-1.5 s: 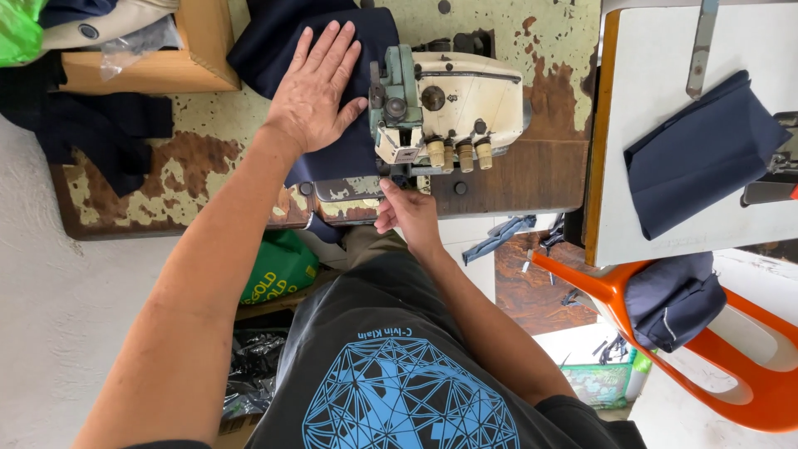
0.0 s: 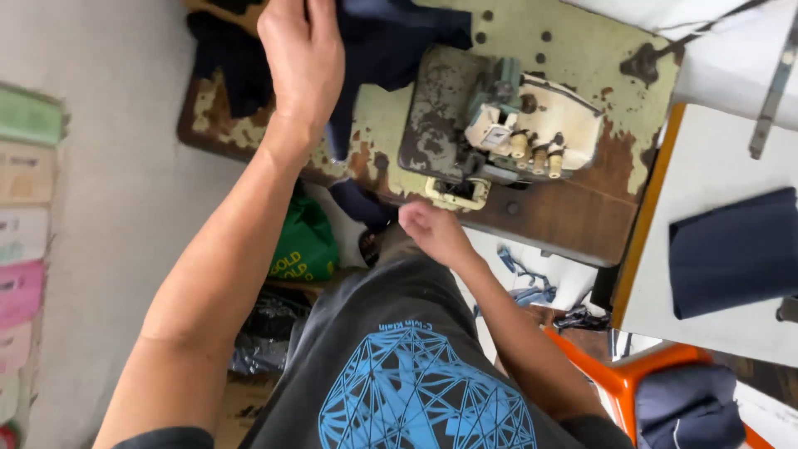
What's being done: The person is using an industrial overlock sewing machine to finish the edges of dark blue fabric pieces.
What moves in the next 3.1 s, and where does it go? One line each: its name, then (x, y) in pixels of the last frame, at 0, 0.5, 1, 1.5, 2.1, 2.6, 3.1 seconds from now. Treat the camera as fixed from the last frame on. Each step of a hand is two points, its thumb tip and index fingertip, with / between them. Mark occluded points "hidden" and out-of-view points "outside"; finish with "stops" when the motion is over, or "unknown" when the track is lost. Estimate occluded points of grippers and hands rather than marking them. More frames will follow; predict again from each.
large dark blue fabric piece: (380, 44) (309, 115) (237, 186) (475, 337) (589, 385) (586, 320) (715, 358)
small dark blue fabric piece: (362, 205) (362, 205) (399, 224) (605, 388) (651, 426) (641, 366) (685, 342)
right hand: (400, 214)/(396, 215) (351, 172)/(331, 168) (452, 236)/(470, 240) outside outside (784, 418)/(763, 433) (783, 395)/(772, 388)

